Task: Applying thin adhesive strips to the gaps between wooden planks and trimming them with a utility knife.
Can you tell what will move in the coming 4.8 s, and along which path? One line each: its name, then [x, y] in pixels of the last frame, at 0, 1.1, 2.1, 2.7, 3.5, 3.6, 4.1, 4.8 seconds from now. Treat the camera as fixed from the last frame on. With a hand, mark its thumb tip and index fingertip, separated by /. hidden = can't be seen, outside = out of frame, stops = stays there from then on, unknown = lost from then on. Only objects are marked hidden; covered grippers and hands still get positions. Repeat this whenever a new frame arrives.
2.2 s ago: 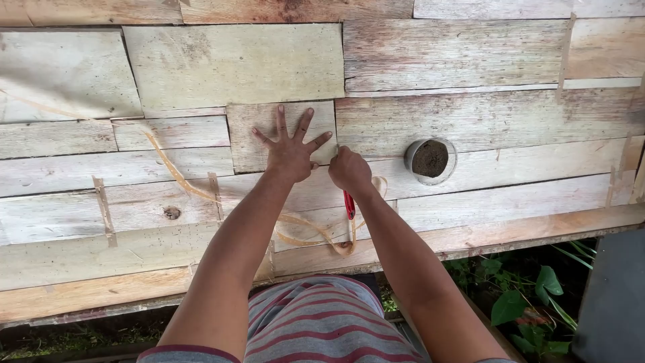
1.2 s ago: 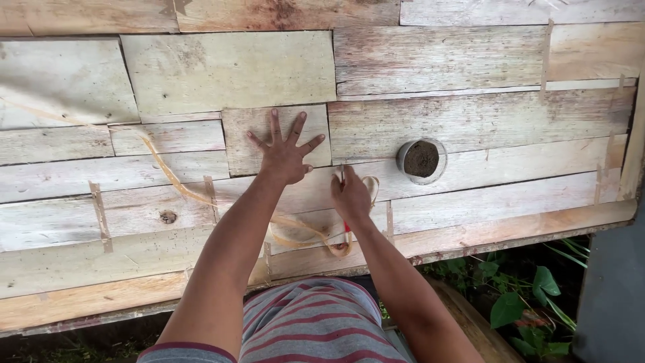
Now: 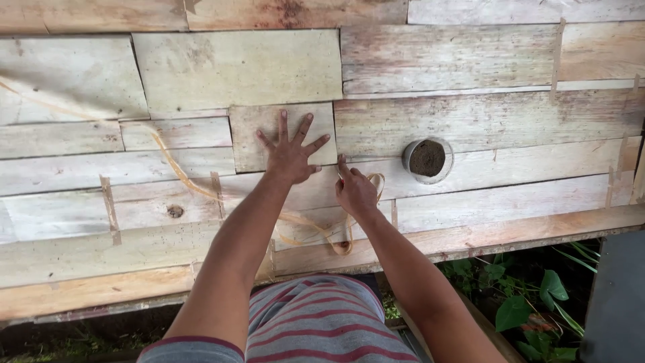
red utility knife: [346, 182] [342, 162] [359, 196] [385, 253] [407, 257] [418, 257] [444, 222] [450, 246]
long tan adhesive tape strip: [299, 221] [299, 221] [299, 221] [299, 221] [307, 235] [306, 234] [360, 261] [375, 257]
left hand: [320, 167]/[326, 136] [267, 147]/[258, 109] [310, 184]/[310, 155] [328, 234]/[323, 229] [369, 224]/[364, 216] [371, 224]/[368, 215] [406, 210]/[400, 209] [431, 171]/[426, 168]
right hand: [341, 181]/[340, 156] [330, 162]/[341, 165] [352, 171]/[356, 167] [390, 219]/[390, 213] [384, 230]/[383, 224] [401, 224]/[400, 221] [440, 222]/[441, 213] [437, 212]/[433, 213]

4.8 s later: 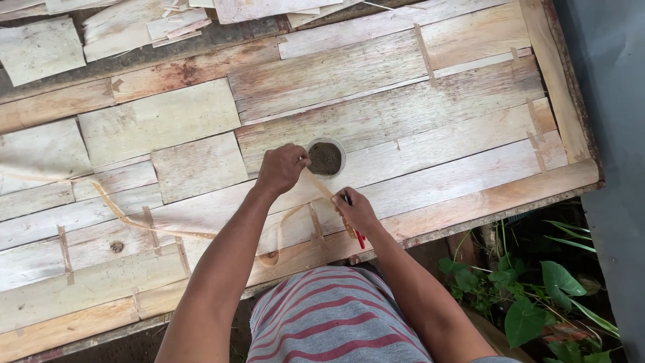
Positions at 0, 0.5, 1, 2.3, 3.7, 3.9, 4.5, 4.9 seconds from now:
red utility knife: [357, 229] [363, 203] [369, 196] [393, 240] [264, 258] [265, 258] [268, 255] [269, 253]
long tan adhesive tape strip: [274, 247] [339, 167] [341, 164] [355, 196] [243, 202] [246, 198] [251, 196] [252, 194]
left hand: [309, 161]/[306, 160] [335, 192]/[335, 162] [347, 192]/[339, 160] [342, 191]/[339, 159] [237, 167]/[236, 166] [239, 164]/[238, 163] [243, 162]/[242, 162] [245, 161]/[243, 161]
right hand: [334, 199]/[334, 202] [345, 174]/[352, 174] [344, 166]/[353, 174] [370, 205]/[376, 215] [251, 224]/[254, 225] [254, 223]/[256, 224] [258, 219]/[260, 222] [259, 219]/[262, 222]

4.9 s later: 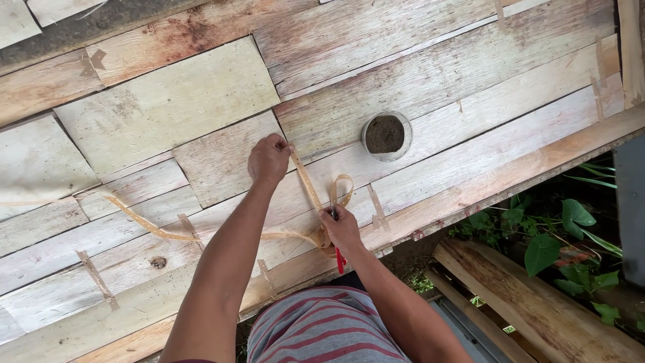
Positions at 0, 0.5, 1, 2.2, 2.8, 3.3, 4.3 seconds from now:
red utility knife: [339, 250] [340, 251] [339, 250] [338, 251] [339, 250] [339, 251] [349, 215]
long tan adhesive tape strip: [310, 190] [310, 189] [309, 188] [312, 198] [313, 199] [313, 206] [321, 228]
left hand: [292, 150]/[288, 149] [291, 149]/[285, 149] [291, 146]/[284, 147] [307, 166]/[283, 150] [309, 176]/[287, 149] [309, 188]/[294, 181] [310, 200]/[305, 200]
right hand: [320, 215]/[321, 216] [318, 214]/[320, 217] [318, 212]/[320, 216] [318, 215]/[321, 219] [319, 215]/[322, 222] [316, 218]/[318, 220] [318, 196]/[324, 192]

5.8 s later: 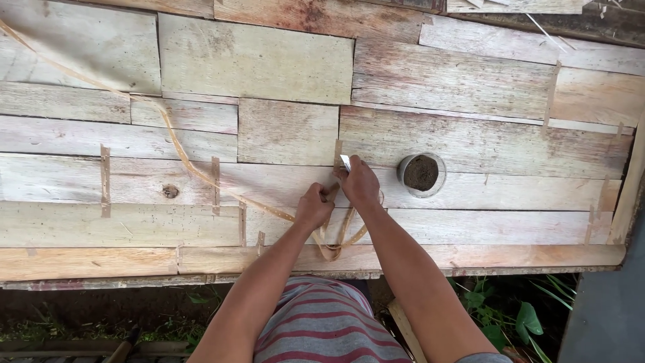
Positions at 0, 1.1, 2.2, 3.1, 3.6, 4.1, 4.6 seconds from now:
red utility knife: [349, 167] [354, 149] [401, 271] [439, 248] [442, 263] [377, 213] [342, 180]
long tan adhesive tape strip: [321, 234] [326, 219] [395, 221] [441, 202] [436, 212] [365, 196] [334, 158]
left hand: [331, 203]/[329, 194] [326, 200]/[326, 196] [394, 206]/[383, 177] [450, 215]/[444, 186] [429, 212]/[432, 171] [328, 150]/[328, 127] [314, 121]/[334, 97]
right hand: [335, 172]/[350, 170] [334, 148]/[351, 159] [394, 230]/[394, 236] [438, 209]/[433, 214] [444, 225]/[440, 228] [378, 167]/[374, 169] [346, 134]/[344, 137]

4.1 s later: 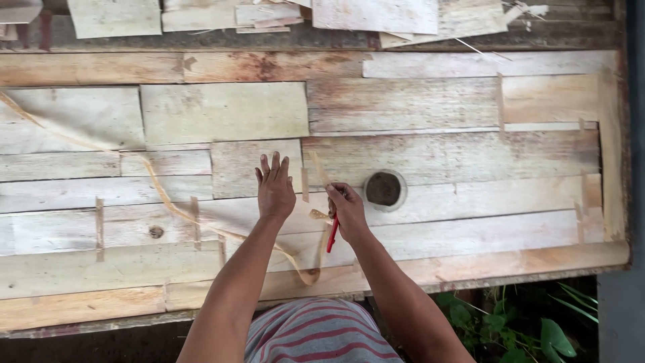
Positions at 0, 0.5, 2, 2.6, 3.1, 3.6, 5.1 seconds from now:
red utility knife: [334, 230] [304, 203] [305, 205] [312, 205] [339, 188] [354, 164] [310, 142]
long tan adhesive tape strip: [321, 215] [295, 185] [297, 186] [306, 191] [313, 201] stops
left hand: [290, 179]/[287, 158] [275, 155]/[289, 132] [296, 148]/[301, 131] [302, 160]/[302, 158] stops
right hand: [329, 187]/[327, 189] [304, 162]/[303, 165] [301, 166]/[301, 171] [302, 162]/[301, 168] [319, 154]/[324, 165] [315, 159]/[315, 158] [312, 150]/[314, 144]

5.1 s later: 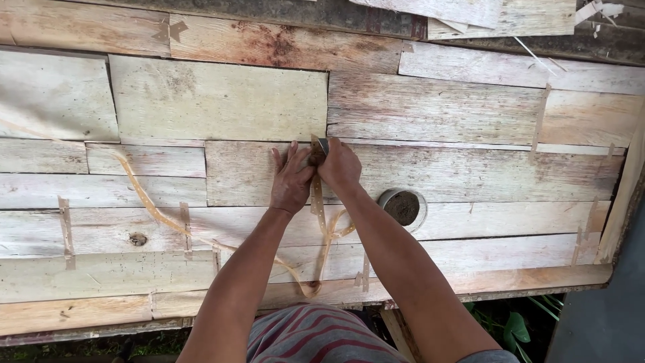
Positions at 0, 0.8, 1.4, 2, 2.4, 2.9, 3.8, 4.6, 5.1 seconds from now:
red utility knife: [324, 149] [325, 146] [324, 146] [341, 185] [339, 181] [327, 133] [343, 254] [417, 324] [419, 313]
long tan adhesive tape strip: [321, 220] [323, 216] [322, 217] [318, 217] [319, 219] [317, 213] [321, 217] [406, 289] [408, 256]
left hand: [316, 170]/[314, 171] [316, 169]/[317, 163] [314, 169]/[316, 168] [302, 180]/[303, 179] [301, 181]/[301, 182] [302, 179]/[301, 180] [306, 184]/[305, 186] [354, 215]/[341, 219] [409, 243]/[405, 237]
right hand: [326, 160]/[329, 151] [321, 162]/[328, 150] [324, 163]/[329, 150] [312, 158]/[330, 154] [318, 166]/[331, 155] [306, 139]/[329, 139] [321, 207]/[322, 205] [411, 287]/[410, 288] [410, 275]/[407, 273]

